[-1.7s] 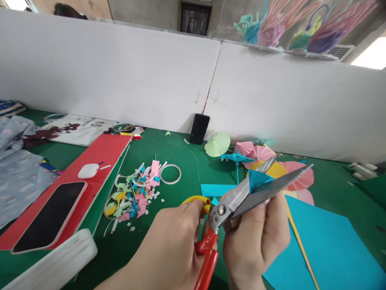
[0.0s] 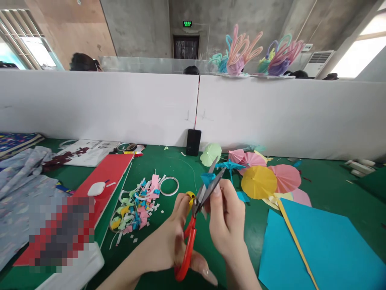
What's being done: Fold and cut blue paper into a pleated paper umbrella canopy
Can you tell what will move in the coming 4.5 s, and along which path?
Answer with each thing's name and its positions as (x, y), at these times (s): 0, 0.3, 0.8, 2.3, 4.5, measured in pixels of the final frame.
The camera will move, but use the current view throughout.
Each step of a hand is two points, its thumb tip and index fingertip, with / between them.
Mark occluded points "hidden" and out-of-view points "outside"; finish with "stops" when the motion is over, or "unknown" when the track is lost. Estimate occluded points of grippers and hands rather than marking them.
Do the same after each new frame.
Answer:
scissors with red and yellow handles: (195, 208) (177, 176) (181, 200) hidden (166, 242)
pleated blue paper canopy: (208, 180) (180, 149) (188, 170) (203, 226) (200, 206)
left hand: (217, 276)/(209, 200) (197, 194)/(185, 178) (197, 195)/(195, 196) unknown
right hand: (212, 186)/(204, 195) (190, 210)/(184, 218) (173, 249)/(169, 257) (212, 238)/(218, 228) (197, 219)/(193, 227)

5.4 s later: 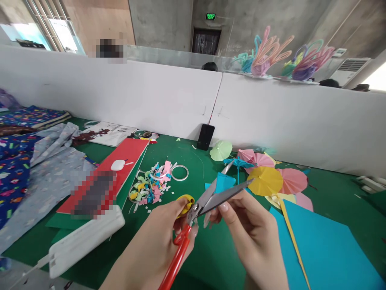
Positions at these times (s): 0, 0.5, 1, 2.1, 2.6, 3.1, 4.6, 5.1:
scissors with red and yellow handles: (192, 213) (197, 218) hidden hidden hidden (207, 231) (214, 243) (214, 239)
pleated blue paper canopy: (225, 185) (230, 193) (233, 195) (234, 198) (237, 198) (241, 199) hidden (261, 204)
left hand: (191, 222)/(195, 231) (191, 234)/(191, 243) unknown
right hand: (217, 199)/(212, 213) (224, 208)/(218, 218) (228, 211)/(222, 223) (231, 213)/(224, 232) unknown

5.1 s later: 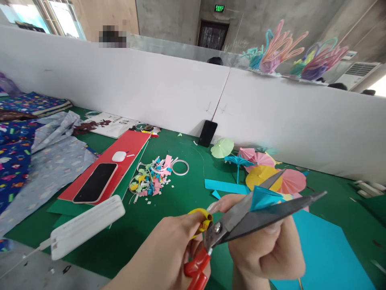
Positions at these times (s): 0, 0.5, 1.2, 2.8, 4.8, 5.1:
scissors with red and yellow handles: (216, 231) (216, 228) (217, 228) (215, 223) (191, 189) (197, 197)
pleated blue paper canopy: (264, 200) (263, 197) (262, 195) (258, 190) (197, 167) (205, 172)
right hand: (235, 218)/(219, 207) (250, 213)/(226, 204) (266, 208)/(228, 204) (266, 201)/(229, 204) (225, 205)/(216, 206) (208, 177)/(205, 188)

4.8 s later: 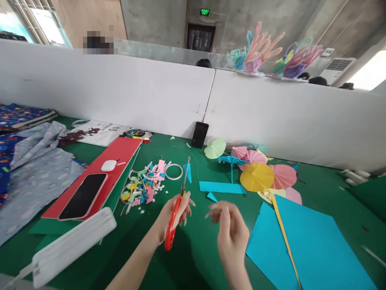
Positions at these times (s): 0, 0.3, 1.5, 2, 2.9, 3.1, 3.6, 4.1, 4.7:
scissors with red and yellow handles: (182, 196) (188, 203) (180, 192) (152, 177) stops
pleated blue paper canopy: (188, 172) (195, 176) (226, 174) (196, 178) (189, 181) (188, 184) (192, 186) (194, 183) (188, 174)
left hand: (191, 192)/(194, 207) (197, 203)/(195, 219) (182, 191)/(180, 184) (181, 169)/(184, 171) (174, 171)/(195, 170) (178, 165)/(195, 170) (184, 170)/(190, 178) (185, 166)/(194, 168) (179, 176)/(187, 160)
right hand: (216, 209)/(208, 211) (198, 181)/(195, 193) (231, 170)/(226, 197) (198, 170)/(198, 194) (190, 188)/(181, 193) (188, 189)/(183, 195) (199, 192)/(186, 199) (201, 185)/(192, 195) (201, 174)/(191, 168)

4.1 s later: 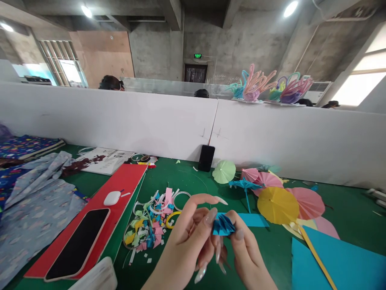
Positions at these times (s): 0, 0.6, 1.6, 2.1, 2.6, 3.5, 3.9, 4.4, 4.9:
pleated blue paper canopy: (223, 226) (212, 212) (216, 223) (222, 229) (220, 222) (218, 226) (220, 226) (219, 229) (217, 223)
left hand: (214, 205)/(221, 206) (202, 215)/(212, 196) (203, 220)/(226, 204) (202, 215)/(215, 198) (202, 222)/(216, 193) (198, 220)/(217, 201) (207, 212)/(216, 205) (207, 215)/(210, 215) (202, 203)/(193, 226)
right hand: (231, 227)/(218, 240) (228, 211)/(213, 202) (214, 227)/(209, 206) (219, 230)/(204, 218) (229, 229)/(213, 211) (223, 228)/(221, 212) (224, 216)/(220, 210) (230, 210)/(220, 213) (229, 209)/(232, 232)

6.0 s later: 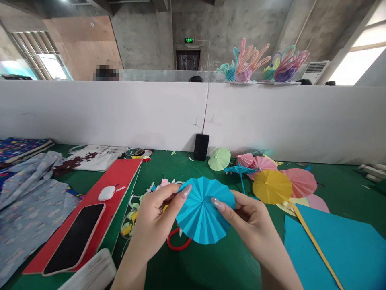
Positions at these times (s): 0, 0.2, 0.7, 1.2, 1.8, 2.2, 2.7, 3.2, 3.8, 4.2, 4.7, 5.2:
pleated blue paper canopy: (204, 209) (208, 212) (206, 217) (204, 219) (205, 216) (207, 218) (207, 217) (207, 217) (207, 219) (206, 225) (205, 222) (201, 213)
left hand: (187, 191)/(180, 214) (193, 194)/(185, 216) (198, 197)/(200, 201) (203, 199)/(189, 217) (206, 195)/(199, 214) (207, 195)/(200, 212) (211, 197)/(202, 215) (209, 195)/(201, 214) (210, 196)/(207, 214) (209, 192)/(212, 201) (209, 202)/(208, 205) (203, 204)/(200, 215)
right hand: (212, 200)/(210, 208) (203, 205)/(201, 201) (198, 215)/(199, 185) (195, 225)/(197, 190) (195, 220)/(202, 191) (197, 222)/(203, 188) (198, 226)/(203, 190) (199, 224)/(202, 190) (198, 225)/(199, 190) (209, 203)/(206, 183) (211, 205)/(208, 181) (220, 198)/(211, 204)

